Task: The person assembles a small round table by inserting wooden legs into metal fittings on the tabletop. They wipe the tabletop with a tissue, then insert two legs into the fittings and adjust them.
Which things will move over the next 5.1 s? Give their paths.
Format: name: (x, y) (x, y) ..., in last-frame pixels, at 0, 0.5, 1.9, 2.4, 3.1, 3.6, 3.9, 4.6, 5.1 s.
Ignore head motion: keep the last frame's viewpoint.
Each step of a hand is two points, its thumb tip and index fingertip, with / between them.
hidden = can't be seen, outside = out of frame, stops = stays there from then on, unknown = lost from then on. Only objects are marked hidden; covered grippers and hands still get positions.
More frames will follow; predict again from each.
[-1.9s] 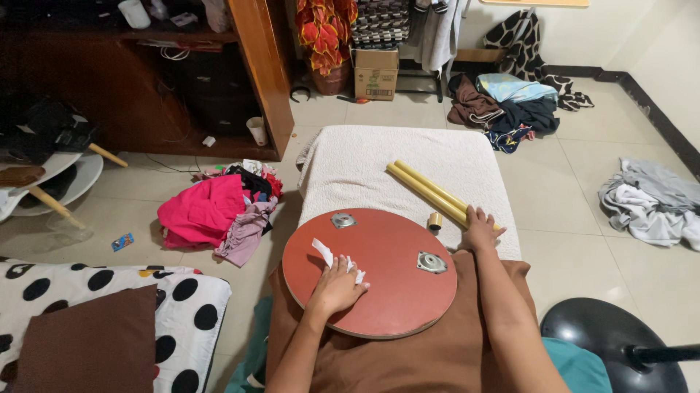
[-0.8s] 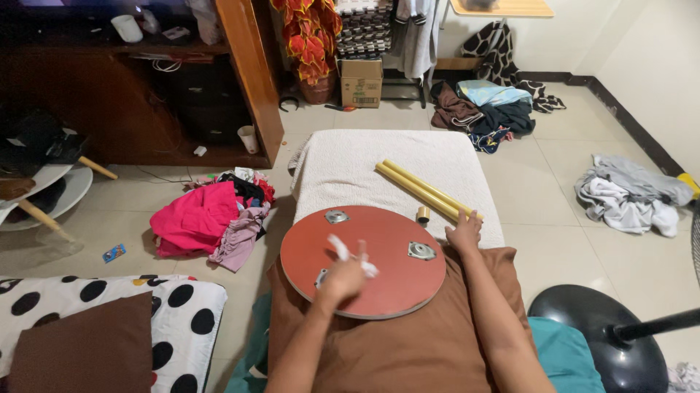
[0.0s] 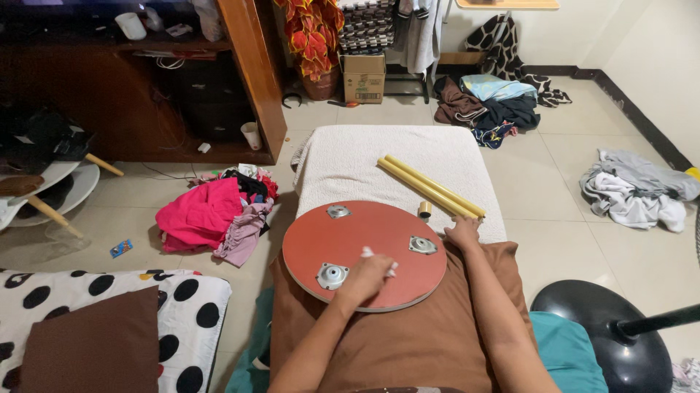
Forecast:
white tissue: (378, 261) (316, 249) (394, 283) (339, 255) (397, 280) (336, 250) (365, 263) (345, 251) (391, 275)
left hand: (386, 274)/(390, 270) (332, 249)/(329, 251) (391, 279)/(392, 279) (338, 251)/(334, 251) (393, 280)/(394, 278) (337, 253)/(334, 250) (367, 264)/(366, 265) (345, 254)/(342, 251) (389, 277)/(390, 276)

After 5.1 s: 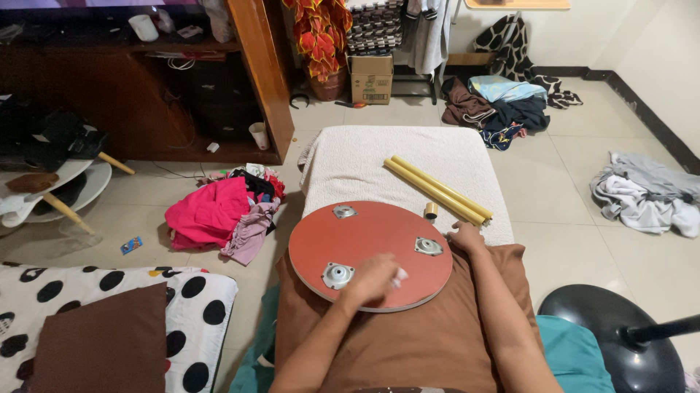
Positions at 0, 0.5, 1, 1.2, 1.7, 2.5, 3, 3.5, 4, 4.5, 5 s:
white tissue: (397, 276) (371, 261) (368, 264) (403, 284) (356, 255) (397, 273) (387, 258) (400, 224) (356, 237) (375, 218) (409, 216)
left hand: (394, 278)/(395, 277) (370, 265)/(369, 261) (368, 267)/(366, 265) (398, 286)/(398, 285) (357, 259)/(355, 254) (390, 277)/(393, 269) (374, 274)/(381, 235) (353, 255)/(345, 233) (351, 248)/(335, 225) (351, 254)/(336, 231) (353, 255)/(339, 232)
right hand: (445, 232)/(452, 223) (444, 231)/(452, 224) (445, 232)/(452, 224) (445, 232)/(453, 224) (445, 233)/(452, 225) (416, 239)/(418, 227) (385, 280)/(372, 271) (405, 237)/(392, 229) (356, 253)/(341, 244) (365, 225)/(360, 222) (404, 229)/(396, 224)

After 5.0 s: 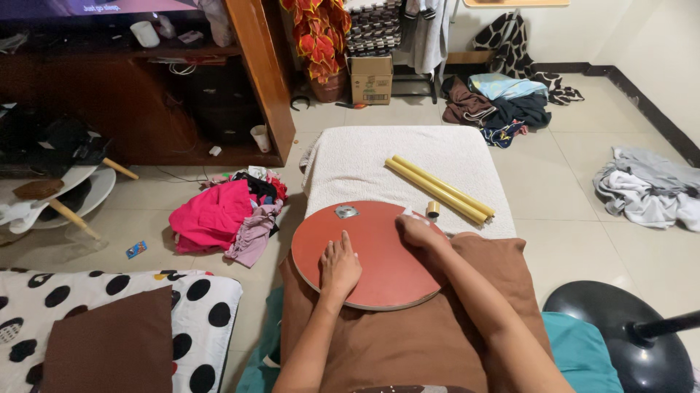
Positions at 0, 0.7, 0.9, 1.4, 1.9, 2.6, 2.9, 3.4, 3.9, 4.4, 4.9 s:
white tissue: (411, 215) (366, 239) (373, 230) (400, 222) (359, 227) (393, 221) (408, 223) (381, 244) (381, 265) (410, 249) (372, 271)
right hand: (406, 228)/(398, 223) (362, 252)/(359, 250) (365, 242)/(364, 240) (394, 222)/(397, 224) (354, 242)/(352, 239) (389, 225)/(386, 221) (406, 224)/(410, 224) (379, 254)/(372, 245) (383, 281)/(370, 262) (410, 257)/(404, 243) (373, 286)/(362, 267)

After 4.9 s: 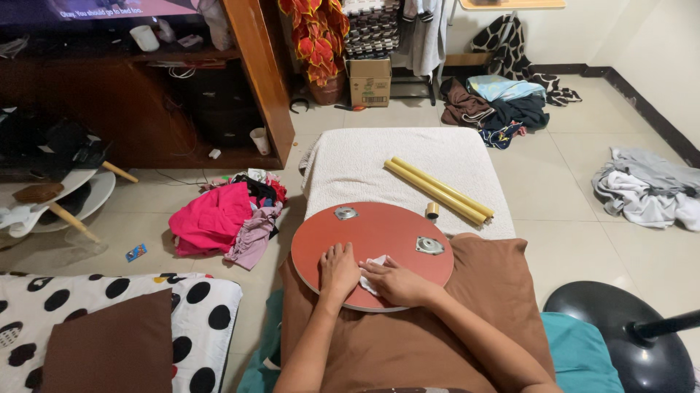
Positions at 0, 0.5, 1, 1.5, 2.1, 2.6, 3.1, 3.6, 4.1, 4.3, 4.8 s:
white tissue: (373, 273) (404, 249) (376, 249) (384, 224) (376, 227) (370, 223) (403, 223) (370, 242) (383, 241) (402, 234) (381, 246)
right hand: (374, 288)/(362, 270) (402, 258)/(395, 243) (375, 261)/(367, 245) (378, 226)/(376, 213) (369, 233)/(368, 219) (364, 228)/(361, 217) (401, 221)/(403, 218) (367, 253)/(362, 237) (380, 250)/(376, 235) (399, 240)/(398, 227) (379, 255)/(374, 240)

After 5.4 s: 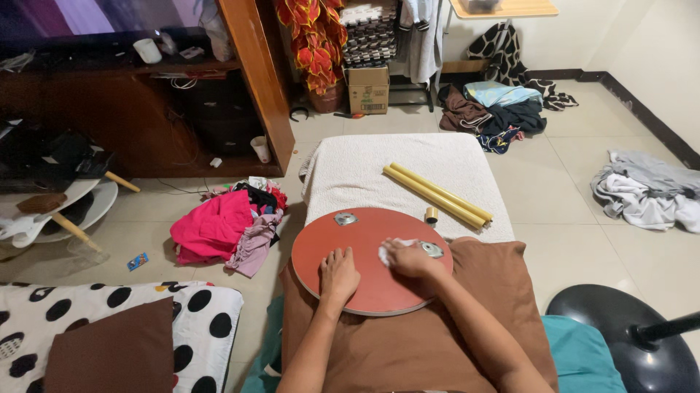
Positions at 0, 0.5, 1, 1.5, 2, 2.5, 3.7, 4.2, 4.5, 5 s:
white tissue: (390, 251) (386, 255) (377, 262) (402, 247) (368, 246) (399, 227) (374, 227) (401, 228) (398, 235) (366, 260)
left hand: (348, 266)/(346, 249) (348, 267)/(347, 250) (349, 266)/(347, 250) (348, 266)/(346, 249) (349, 267)/(348, 250) (348, 265)/(346, 249) (352, 258)/(335, 240) (349, 263)/(341, 245) (348, 264)/(343, 250) (356, 254)/(341, 243)
right hand: (389, 258)/(385, 243) (384, 264)/(380, 247) (377, 272)/(369, 254) (400, 253)/(397, 239) (367, 257)/(359, 241) (395, 227)/(397, 217) (366, 231)/(365, 217) (397, 228)/(399, 216) (395, 238)/(393, 225) (358, 276)/(352, 258)

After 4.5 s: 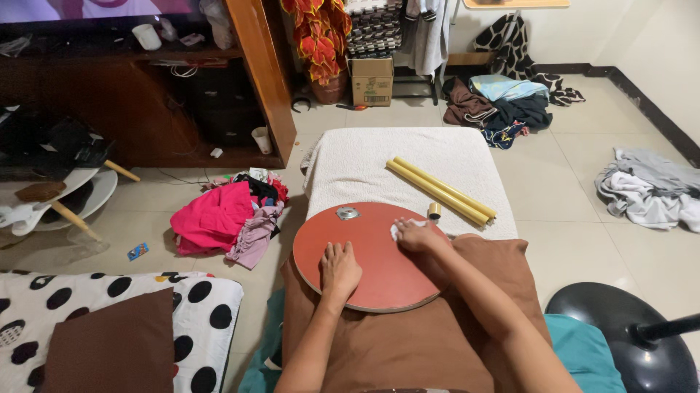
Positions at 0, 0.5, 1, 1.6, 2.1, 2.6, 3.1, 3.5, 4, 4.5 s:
white tissue: (400, 229) (368, 255) (392, 247) (378, 265) (400, 260) (394, 256) (387, 237) (411, 221) (350, 230) (337, 231)
left hand: (350, 259)/(346, 245) (358, 249)/(343, 238) (359, 251)/(342, 238) (357, 252)/(343, 238) (357, 251)/(343, 237) (357, 253)/(343, 238) (357, 253)/(344, 238) (355, 253)/(343, 237) (343, 240)/(320, 224) (344, 249)/(326, 229)
right hand: (398, 233)/(396, 219) (360, 271)/(354, 252) (389, 253)/(386, 236) (377, 277)/(371, 256) (403, 272)/(394, 252) (394, 270)/(385, 256) (386, 251)/(378, 238) (409, 226)/(410, 221) (344, 243)/(338, 231) (333, 249)/(323, 233)

